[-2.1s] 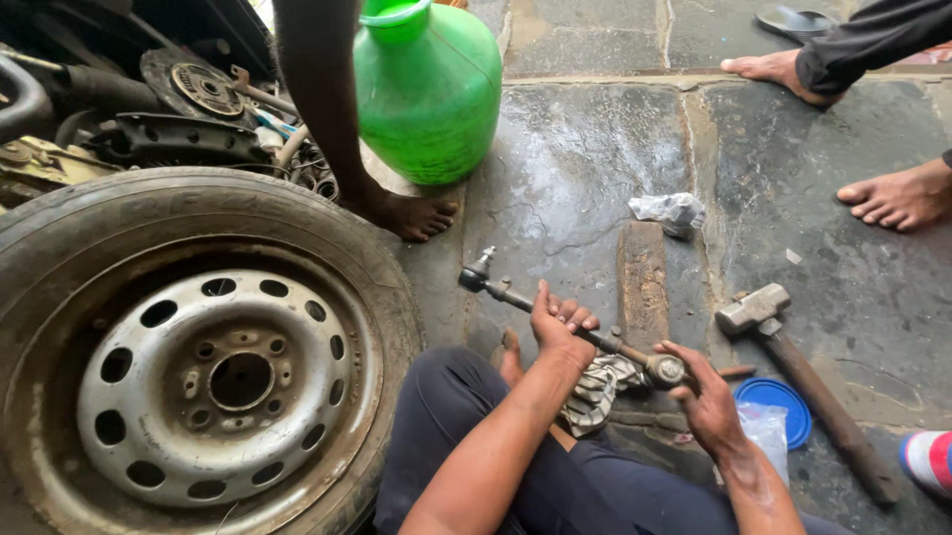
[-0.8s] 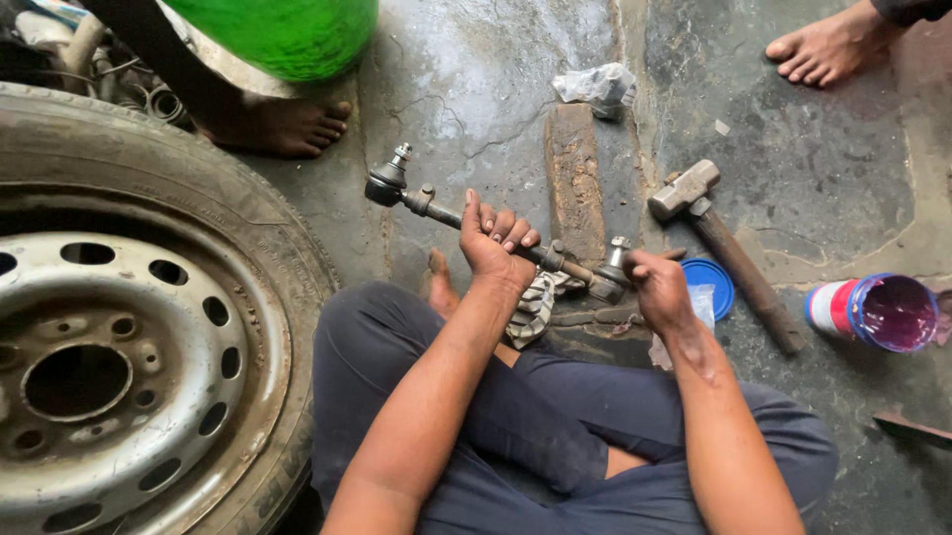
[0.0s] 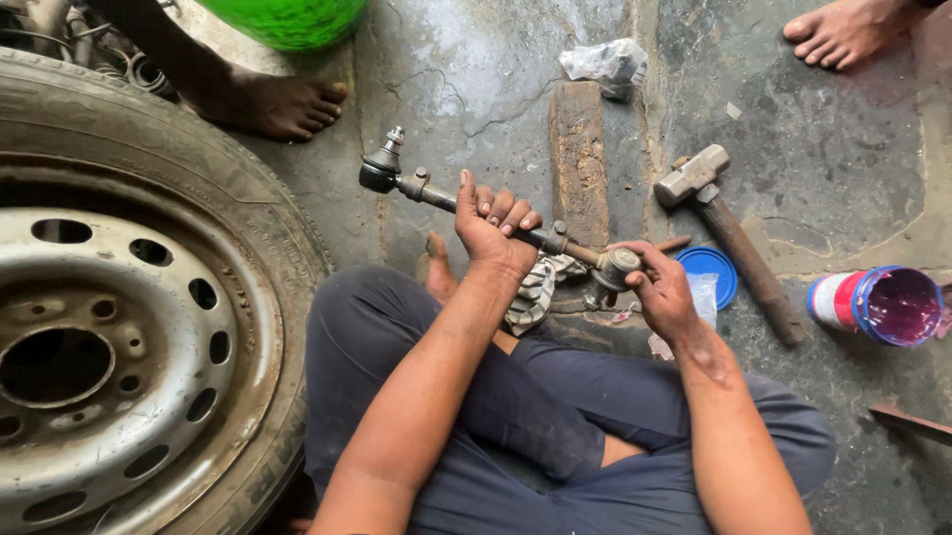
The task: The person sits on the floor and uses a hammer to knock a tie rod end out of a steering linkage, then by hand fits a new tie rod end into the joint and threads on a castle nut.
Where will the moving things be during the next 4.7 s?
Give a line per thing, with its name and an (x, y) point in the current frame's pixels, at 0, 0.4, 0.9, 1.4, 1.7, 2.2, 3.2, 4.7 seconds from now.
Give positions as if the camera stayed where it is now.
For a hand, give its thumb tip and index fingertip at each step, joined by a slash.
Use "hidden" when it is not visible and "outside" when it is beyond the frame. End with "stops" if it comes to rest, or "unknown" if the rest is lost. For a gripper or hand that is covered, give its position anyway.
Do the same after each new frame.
steel steering linkage rod: (488, 217) (483, 218) (486, 217) (484, 214) (479, 215) (483, 215) (482, 215) (459, 225)
tie rod end with castle nut: (616, 269) (610, 265) (618, 261) (614, 274) (611, 267) (614, 275) (614, 258) (588, 274)
left hand: (458, 173)/(482, 214) (454, 174)/(479, 215) (458, 173)/(483, 214) (461, 173)/(485, 214) (455, 172)/(480, 214) (455, 171)/(481, 213) (453, 173)/(480, 213) (440, 181)/(463, 219)
right hand: (622, 284)/(614, 247) (596, 301)/(611, 244) (659, 252)/(616, 227) (622, 264)/(625, 235) (626, 285)/(610, 231) (623, 284)/(608, 269) (633, 287)/(668, 230) outside

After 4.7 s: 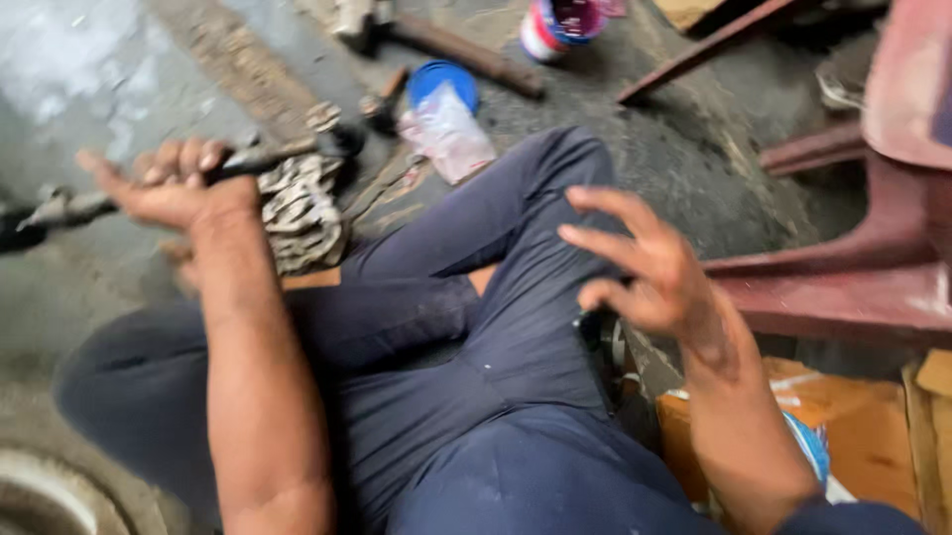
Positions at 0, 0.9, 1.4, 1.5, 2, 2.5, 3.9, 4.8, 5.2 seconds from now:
steel steering linkage rod: (156, 187) hidden hidden hidden hidden (194, 128) (210, 152) (228, 150) (239, 153)
tie rod end with castle nut: (336, 140) hidden hidden hidden hidden (363, 89) (375, 103) (375, 104) (386, 105)
black smartphone: (598, 354) (665, 352) outside outside outside hidden hidden hidden hidden
left hand: (76, 155)/(154, 178) outside/(383, 23) outside outside outside (148, 85)/(199, 105) (133, 122)/(200, 147) (152, 120)/(216, 147) (170, 126)/(243, 155)
right hand: (578, 307)/(569, 233) (643, 407)/(669, 294) (904, 396)/outside (935, 375)/outside outside (628, 228)/(647, 166) (401, 143)/(387, 120) (381, 145)/(371, 100) (404, 142)/(377, 92)

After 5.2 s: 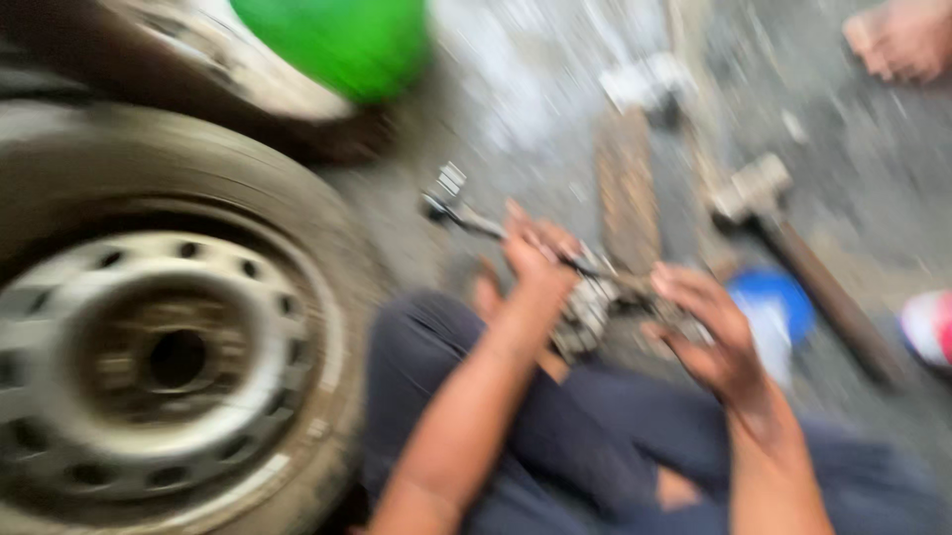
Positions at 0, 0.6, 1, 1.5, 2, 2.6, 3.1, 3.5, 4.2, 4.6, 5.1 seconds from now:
steel steering linkage rod: (528, 245) (542, 241) (548, 243) (547, 246) (548, 241) (544, 245) (549, 245) (546, 242) (529, 247) (528, 244) (516, 237)
tie rod end with castle nut: (662, 300) (661, 300) (668, 305) (665, 303) (667, 288) (664, 298) (667, 316) (664, 317) (667, 295) (662, 301) (653, 272)
left hand: (506, 205)/(529, 249) (525, 199)/(541, 232) (525, 193)/(541, 232) (514, 197)/(535, 234) (512, 194)/(534, 231) (512, 196)/(533, 232) (519, 195)/(540, 237) (514, 189)/(538, 232) (495, 202)/(520, 241) (502, 198)/(520, 239) (484, 194)/(504, 229)
right hand: (651, 331)/(663, 290) (665, 306)/(662, 274) (694, 281)/(696, 253) (688, 320)/(676, 278) (676, 295)/(659, 282) (671, 336)/(689, 302) (694, 288)/(689, 264) (687, 283)/(675, 276) (650, 340)/(647, 313) (659, 307)/(685, 286) (680, 305)/(636, 301)

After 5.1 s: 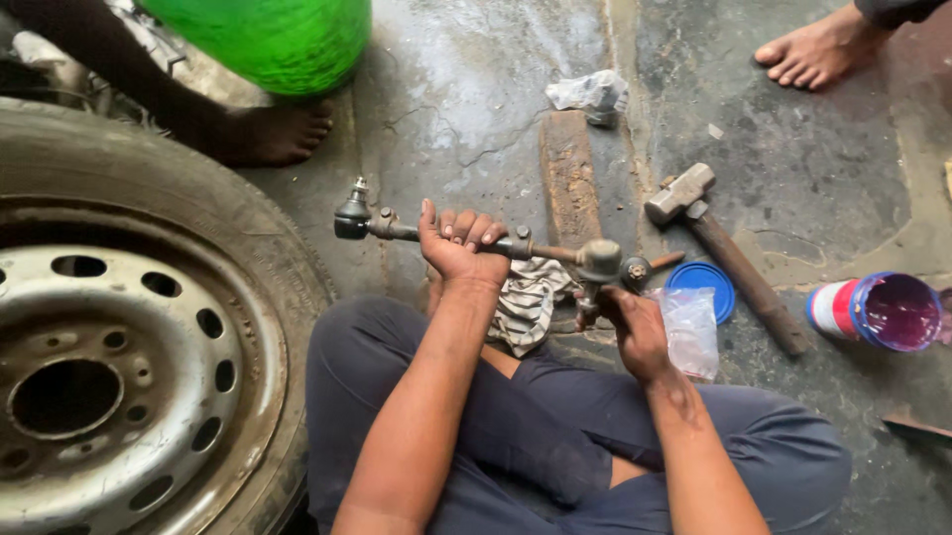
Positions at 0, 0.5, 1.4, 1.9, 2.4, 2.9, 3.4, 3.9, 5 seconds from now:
steel steering linkage rod: (461, 241) (465, 245) (464, 250) (465, 249) (462, 249) (457, 241) (463, 244) (461, 243) (487, 222)
tie rod end with castle nut: (598, 265) (601, 282) (598, 293) (596, 297) (604, 287) (593, 302) (602, 282) (599, 290) (615, 263)
left hand: (425, 199)/(447, 234) (445, 200)/(458, 238) (445, 206)/(454, 240) (445, 206)/(454, 241) (447, 209)/(456, 243) (438, 201)/(449, 237) (444, 204)/(452, 237) (444, 204)/(451, 238) (474, 185)/(478, 216)
right hand: (626, 294)/(585, 295) (601, 313)/(598, 278) (604, 297)/(598, 272) (591, 322)/(590, 279) (635, 297)/(646, 262) (603, 290)/(583, 285) (599, 305)/(603, 284) (606, 304)/(604, 251) (603, 282)/(617, 235)

